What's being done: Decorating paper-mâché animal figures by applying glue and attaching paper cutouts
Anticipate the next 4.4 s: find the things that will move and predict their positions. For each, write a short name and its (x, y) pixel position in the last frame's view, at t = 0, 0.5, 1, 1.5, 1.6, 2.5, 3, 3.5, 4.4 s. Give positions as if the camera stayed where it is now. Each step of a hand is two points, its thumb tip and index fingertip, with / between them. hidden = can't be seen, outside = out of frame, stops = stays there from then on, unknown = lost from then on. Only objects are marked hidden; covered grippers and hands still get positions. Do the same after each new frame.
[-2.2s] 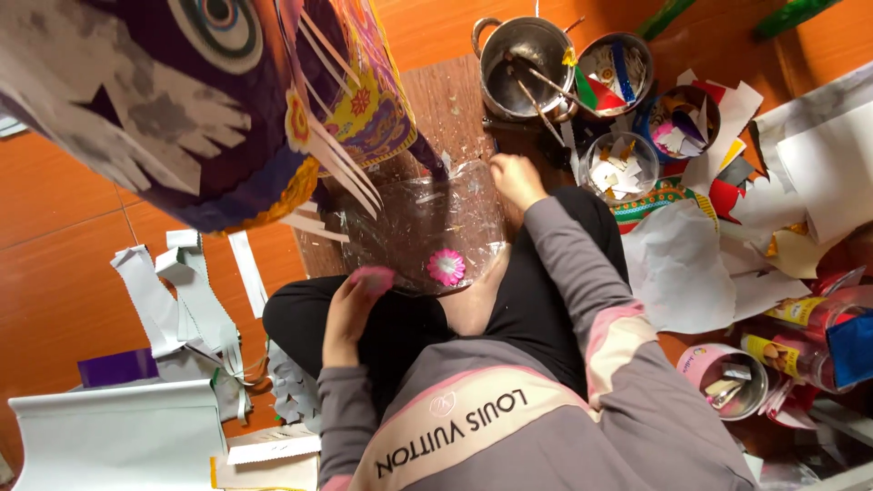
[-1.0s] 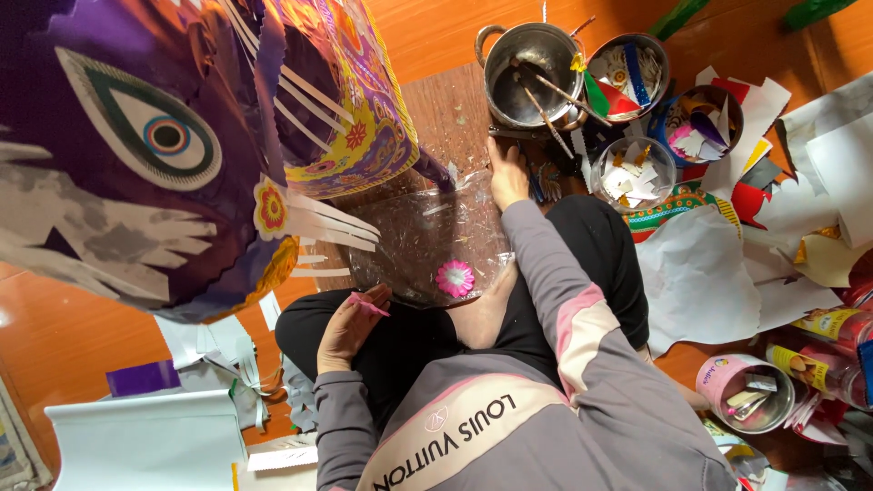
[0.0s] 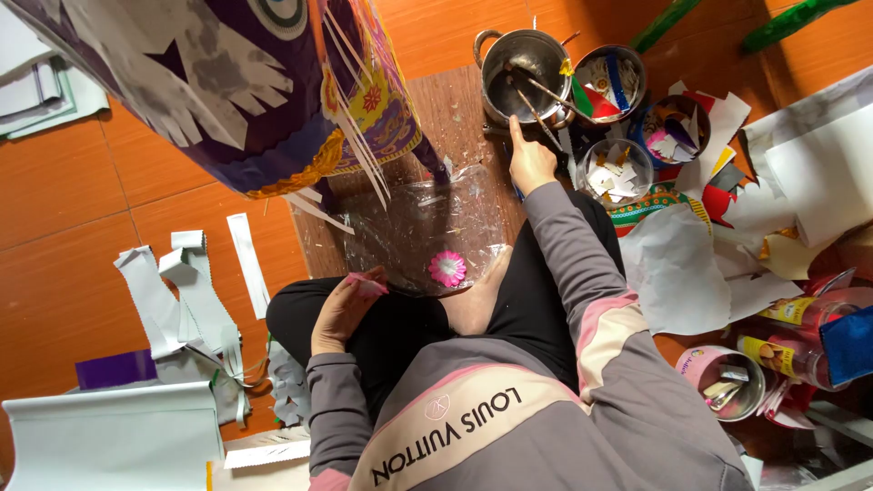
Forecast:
pink paper flower: (366, 284) (369, 282) (369, 279) (370, 275) (382, 267) (420, 235) (396, 257) (381, 251) (382, 235)
wooden glue brush: (537, 117) (537, 117) (537, 117) (537, 117) (537, 117) (537, 117) (545, 88) (513, 121) (421, 272)
left hand: (359, 281)/(368, 276) (358, 279)/(367, 271) (357, 274)/(370, 265) (364, 274)/(367, 261) (378, 263)/(378, 249) (406, 237)/(413, 232) (382, 253)/(389, 244) (362, 245)/(373, 232) (365, 244)/(371, 232)
right hand: (520, 158)/(513, 117) (483, 165)/(496, 143) (467, 155)/(486, 132) (490, 154)/(493, 143) (499, 168)/(496, 152) (471, 207)/(457, 206) (546, 129)/(539, 118) (524, 146)/(515, 150) (462, 287)/(447, 279)

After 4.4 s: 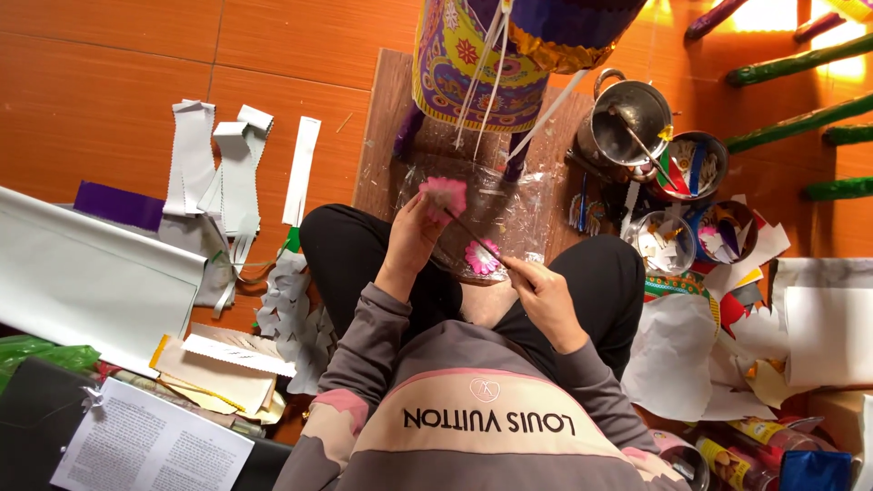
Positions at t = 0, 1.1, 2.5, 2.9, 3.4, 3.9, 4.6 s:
pink paper flower: (443, 198) (482, 192) (542, 134) (564, 36) outside outside outside
wooden glue brush: (477, 241) (548, 242) hidden hidden hidden hidden hidden
left hand: (425, 198)/(434, 190) (466, 193)/(478, 188) (537, 168)/(541, 155) (568, 56)/(556, 51) outside outside outside
right hand: (510, 270)/(501, 257) (580, 270)/(577, 259) (566, 187)/(566, 192) (666, 40)/(666, 50) outside outside outside

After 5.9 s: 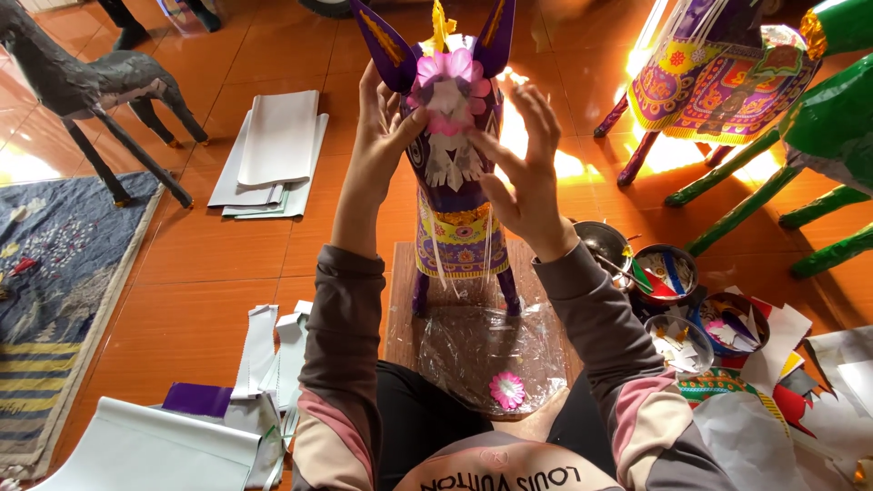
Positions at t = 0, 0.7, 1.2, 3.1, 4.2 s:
dark grey paper sheet: hidden hidden hidden (470, 148) (687, 349)
left hand: (426, 112)/(387, 52) (396, 252)/(379, 234) (432, 285)/(417, 267) (464, 346)/(451, 353) (441, 332)/(433, 324)
right hand: (485, 171)/(471, 122) (523, 250)/(520, 233) (497, 289)/(497, 278) (517, 164)/(515, 155) (765, 371)/(781, 360)

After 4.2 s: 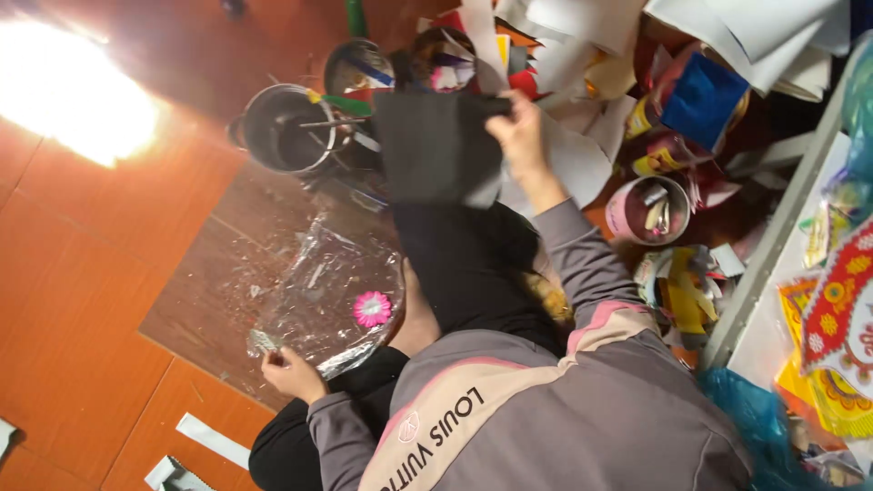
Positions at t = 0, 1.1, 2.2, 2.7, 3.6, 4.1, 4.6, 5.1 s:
dark grey paper sheet: (436, 147) (547, 78) stops
green paper horse: outside outside hidden (47, 266) (135, 245) (159, 266) (135, 264) (112, 276)
left hand: (281, 348)/(267, 351) (277, 404)/(267, 400) (270, 388)/(271, 389) (279, 403)/(278, 405) (259, 353)/(211, 366) (252, 345)/(224, 351) (255, 342)/(216, 354) (273, 422)/(258, 422)
right hand: (487, 124)/(488, 105) (449, 28)/(460, 21) unknown

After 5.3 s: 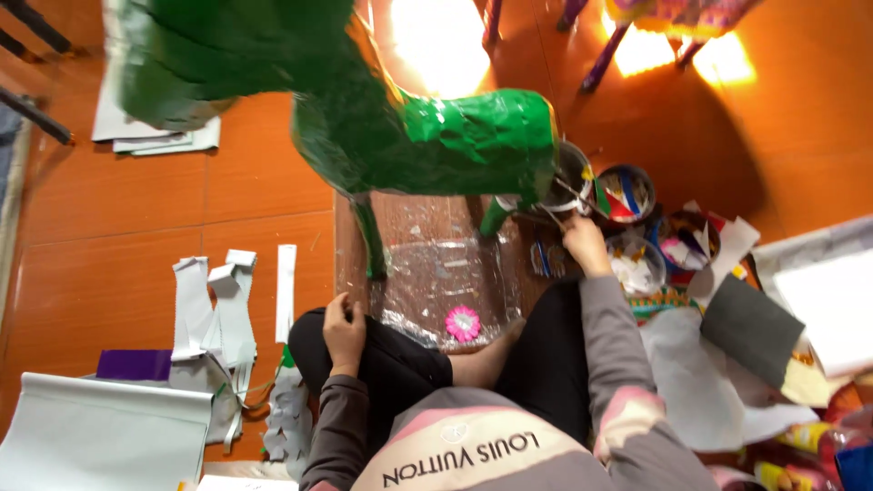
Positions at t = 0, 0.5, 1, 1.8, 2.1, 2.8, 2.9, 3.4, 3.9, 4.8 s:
wooden glue brush: (552, 217) (487, 209) (348, 140) (363, 166) (444, 214) (450, 219) (404, 220) (559, 209) (558, 210) (471, 203)
green paper horse: (409, 140) (423, 144) (424, 152) (424, 145) (418, 143) stops
left hand: (356, 302)/(347, 291) (382, 271)/(362, 248) (379, 269)/(370, 253) (382, 268)/(372, 252) (386, 268)/(378, 257) stops
right hand: (567, 232)/(563, 226) (517, 205)/(508, 188) (381, 199)/(368, 171) (410, 214)/(395, 196) (455, 247)/(449, 239) (444, 244)/(444, 241) (407, 245)/(406, 240) (540, 246)/(533, 244) (555, 237)/(545, 234) (480, 239)/(475, 230)

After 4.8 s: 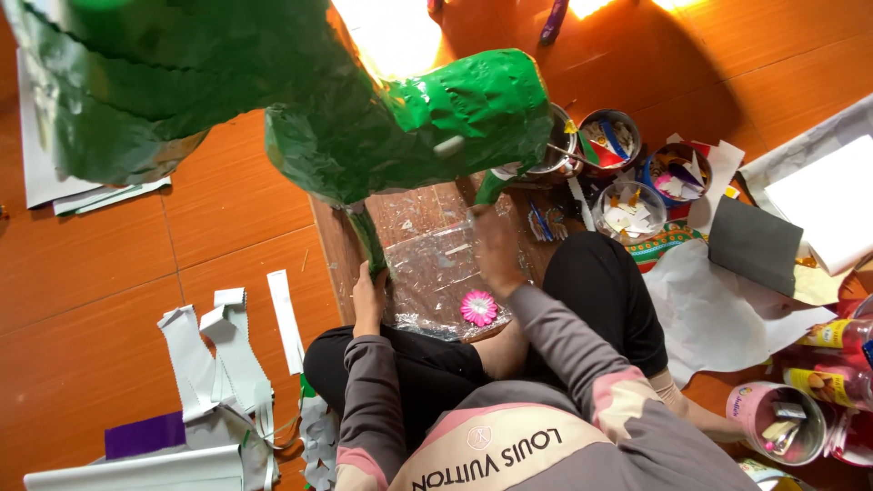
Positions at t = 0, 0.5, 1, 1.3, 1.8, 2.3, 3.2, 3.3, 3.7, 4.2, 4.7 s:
wooden glue brush: (464, 184) (554, 159) (564, 163) hidden hidden hidden hidden hidden hidden hidden hidden
green paper horse: (389, 130) (378, 142) (416, 135) (390, 126) stops
white fringed paper strip: hidden hidden hidden hidden hidden (261, 293) (300, 291) (333, 282) (303, 240) (230, 179) (241, 168)
left hand: (387, 270)/(375, 261) (387, 272)/(375, 271) (372, 274)/(355, 258) (268, 355)/(258, 353) (265, 393)/(267, 390) (278, 290)/(260, 285) (312, 276)/(299, 267) (331, 278)/(322, 270) (320, 262)/(298, 242) (156, 140)/outside (156, 55)/outside
right hand: (482, 220)/(473, 211) (571, 176)/(569, 173) (545, 260)/(546, 257) (530, 247)/(533, 244) (564, 234)/(565, 239) (559, 232)/(562, 230) (395, 270)/(383, 257) (345, 287)/(338, 265) (293, 209)/(294, 209) (171, 66)/(195, 59) (152, 60)/outside

